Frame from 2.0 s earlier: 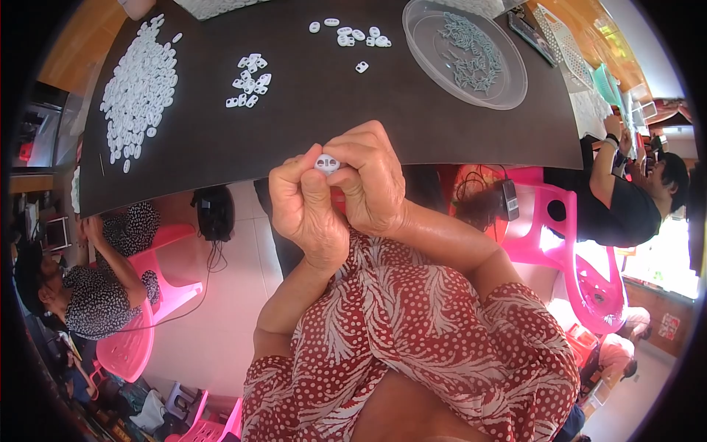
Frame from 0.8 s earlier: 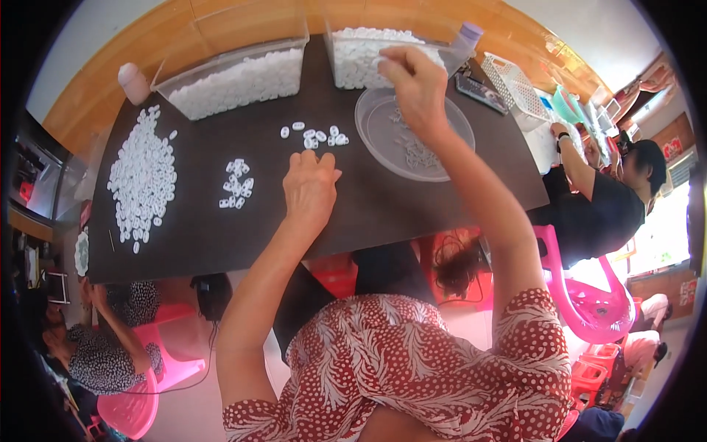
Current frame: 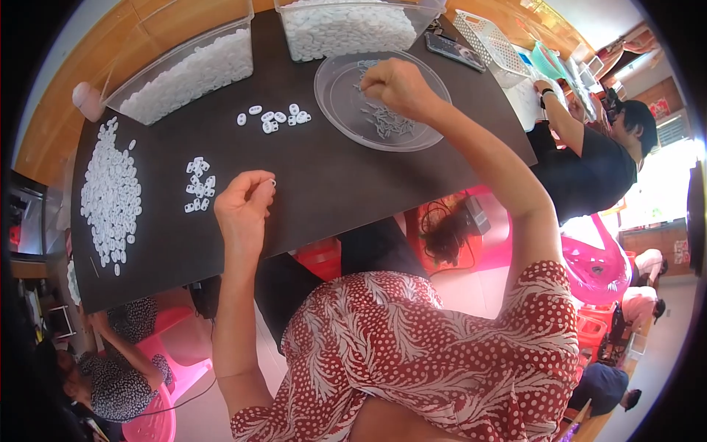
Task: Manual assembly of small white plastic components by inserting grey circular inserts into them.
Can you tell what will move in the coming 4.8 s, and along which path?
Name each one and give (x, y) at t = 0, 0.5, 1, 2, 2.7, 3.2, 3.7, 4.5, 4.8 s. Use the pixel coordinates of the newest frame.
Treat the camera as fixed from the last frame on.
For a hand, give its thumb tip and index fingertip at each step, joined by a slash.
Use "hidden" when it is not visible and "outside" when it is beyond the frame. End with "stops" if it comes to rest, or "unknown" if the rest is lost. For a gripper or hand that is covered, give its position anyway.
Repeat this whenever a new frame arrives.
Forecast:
white plastic inner slider: (273, 182) (277, 190) (281, 199) hidden hidden hidden (271, 202) (269, 225) (268, 229)
right hand: (368, 90)/(366, 85) (371, 112)/(370, 109) (370, 107)/(371, 105) (353, 112)/(352, 109) (355, 103)/(350, 99) (357, 112)/(354, 108) (358, 112)/(360, 110) (290, 212)/(287, 204) (290, 217)/(288, 207)

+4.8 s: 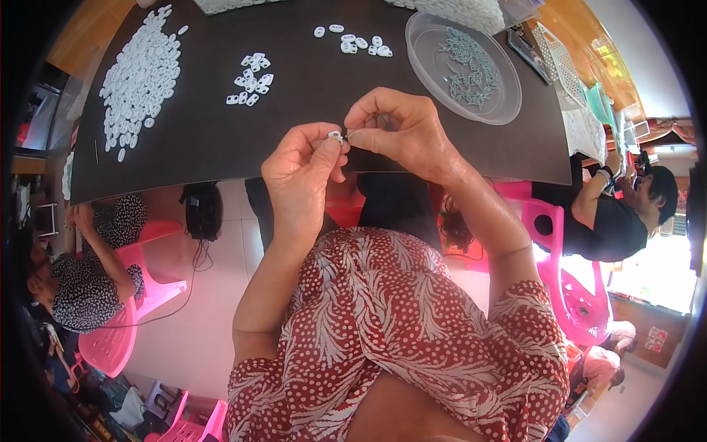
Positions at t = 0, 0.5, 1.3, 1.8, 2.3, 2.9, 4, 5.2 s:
white plastic inner slider: (335, 136) (334, 138) (322, 138) (321, 135) (322, 132) (314, 118) (297, 107) (311, 129)
small grey metal spring: (345, 137) (341, 139) (330, 136) (330, 135) (327, 126) (323, 116) (306, 104) (319, 123)
white oval plastic shell: (319, 32) (319, 32) (319, 32) (319, 32) (319, 32) (319, 32) (311, 101) (326, 113)
left hand: (335, 136)/(339, 131) (334, 140)/(338, 138) (322, 139)/(327, 134) (320, 136)/(323, 130) (323, 135)/(327, 129) (313, 119)/(316, 112) (295, 107)/(298, 100) (310, 129)/(308, 120)
right hand: (355, 135)/(355, 125) (347, 140)/(347, 130) (336, 138)/(334, 128) (341, 135)/(335, 126) (337, 132)/(339, 131) (346, 37)/(338, 30) (322, 103)/(317, 101) (336, 108)/(326, 105)

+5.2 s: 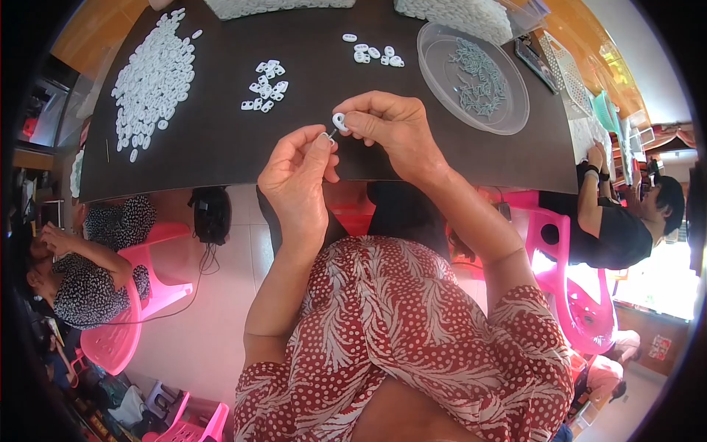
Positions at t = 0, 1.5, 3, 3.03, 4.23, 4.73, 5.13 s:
white plastic inner slider: (326, 137) (333, 148) (329, 167) (328, 168) hidden (336, 176) hidden
white oval plastic shell: (340, 122) (331, 140) (326, 159) (326, 159) (330, 163) (332, 167) (337, 171)
left hand: (325, 137)/(323, 128) (327, 144)/(324, 130) (315, 167)/(316, 148) (315, 168)/(316, 149) (314, 173)/(320, 160) (315, 176)/(322, 161) (323, 183)/(326, 165)
right hand: (351, 117)/(340, 114) (344, 144)/(339, 135) (334, 170)/(334, 147) (333, 170)/(333, 147) (335, 168)/(338, 150) (328, 178)/(338, 151) (330, 183)/(343, 157)

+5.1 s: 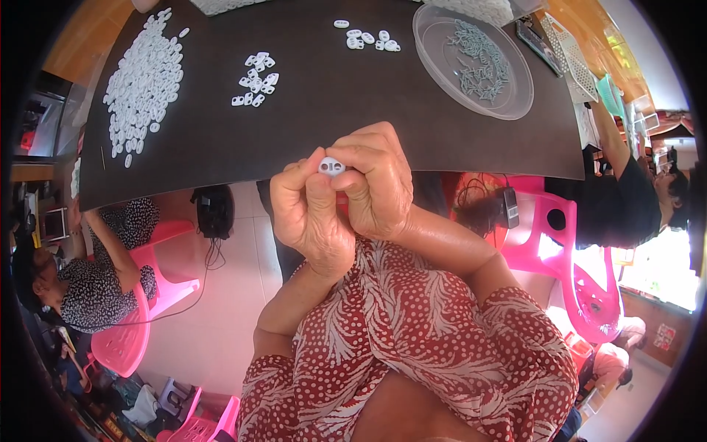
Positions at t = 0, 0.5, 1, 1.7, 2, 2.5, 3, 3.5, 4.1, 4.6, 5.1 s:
white oval plastic shell: (331, 166) (330, 165) (342, 134) hidden hidden hidden hidden hidden hidden hidden hidden
white plastic inner slider: hidden (354, 44) (354, 44) (343, 54) (349, 52) (354, 73) (360, 100) (358, 115) (358, 114) (384, 73) (332, 71)
small grey metal spring: hidden hidden hidden hidden hidden hidden hidden hidden hidden (392, 75) (356, 86)
white oval plastic shell: hidden (353, 33) (353, 33) (336, 40) (328, 44) (317, 49) stops
white oval plastic shell: (341, 23) (341, 23) (341, 23) (326, 29) stops
left hand: (316, 179)/(319, 160) (318, 173)/(319, 158) (323, 145)/(329, 125) (324, 56)/(338, 44) (335, 53)/(341, 47) (346, 80)/(354, 76) (355, 107)/(353, 92) (353, 117)/(351, 108) (353, 114)/(352, 109) (383, 76)/(377, 71) (332, 73)/(329, 72)
right hand: (323, 180)/(336, 151) (321, 171)/(335, 155) (346, 139)/(355, 125) outside outside (467, 50)/(464, 43) (455, 58)/(460, 60) (453, 66)/(452, 60) (458, 64)/(454, 52) (407, 75)/(400, 61) (362, 86)/(363, 71)

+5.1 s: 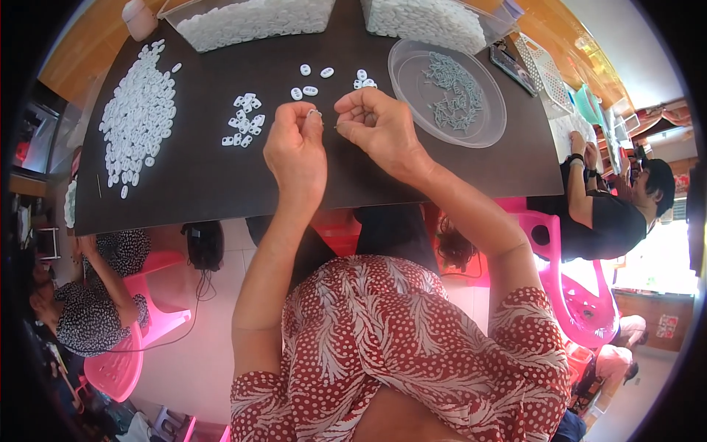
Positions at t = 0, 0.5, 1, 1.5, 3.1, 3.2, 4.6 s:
white plastic inner slider: (314, 113) (310, 129) (306, 148) (308, 157) (308, 164) (308, 164) (295, 157)
small grey metal spring: (336, 126) (332, 123) (314, 144) (316, 156) (315, 163) (315, 163) (302, 152)
white oval plastic shell: (310, 91) (310, 91) (310, 91) (310, 91) (310, 91) (310, 91) (322, 131)
left hand: (314, 114)/(311, 112) (285, 106)/(286, 103) (308, 152)/(308, 140) (307, 161)/(307, 148) (310, 167)/(306, 157) (310, 168)/(306, 157) (295, 160)/(294, 147)
right hand: (342, 126)/(342, 111) (338, 122)/(338, 110) (324, 140)/(322, 123) (325, 154)/(320, 135) (322, 163)/(321, 158) (322, 163)/(322, 158) (328, 136)/(326, 128)

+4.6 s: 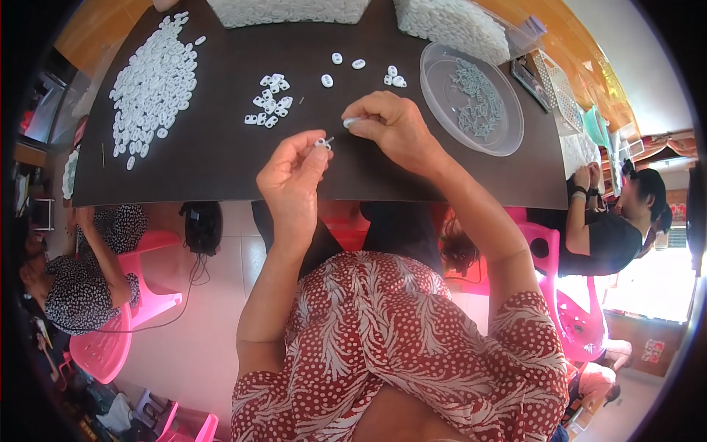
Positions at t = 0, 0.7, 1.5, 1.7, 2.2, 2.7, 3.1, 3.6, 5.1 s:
white plastic inner slider: (323, 144) (341, 155) (336, 162) (337, 164) (337, 166) (340, 164) (344, 165) (346, 168) (343, 186)
small grey metal spring: (330, 139) (347, 151) (344, 159) (345, 160) (343, 162) hidden hidden hidden hidden
white oval plastic shell: (351, 122) (351, 148) (355, 153) (356, 153) (349, 156) (344, 159) (345, 158) (346, 160) (344, 178)
left hand: (323, 147)/(322, 134) (342, 157)/(342, 146) (337, 164)/(335, 152) (338, 167)/(335, 155) (338, 168)/(335, 157) (343, 165)/(337, 149) (343, 164)/(337, 145) (335, 162)/(336, 148) (330, 186)/(331, 167)
right hand: (356, 127)/(354, 119) (357, 144)/(350, 139) (360, 152)/(352, 145) (362, 149)/(354, 144) (356, 155)/(347, 146) (357, 157)/(352, 152) (358, 159)/(352, 154) (351, 173)/(348, 152) (345, 189)/(349, 164)

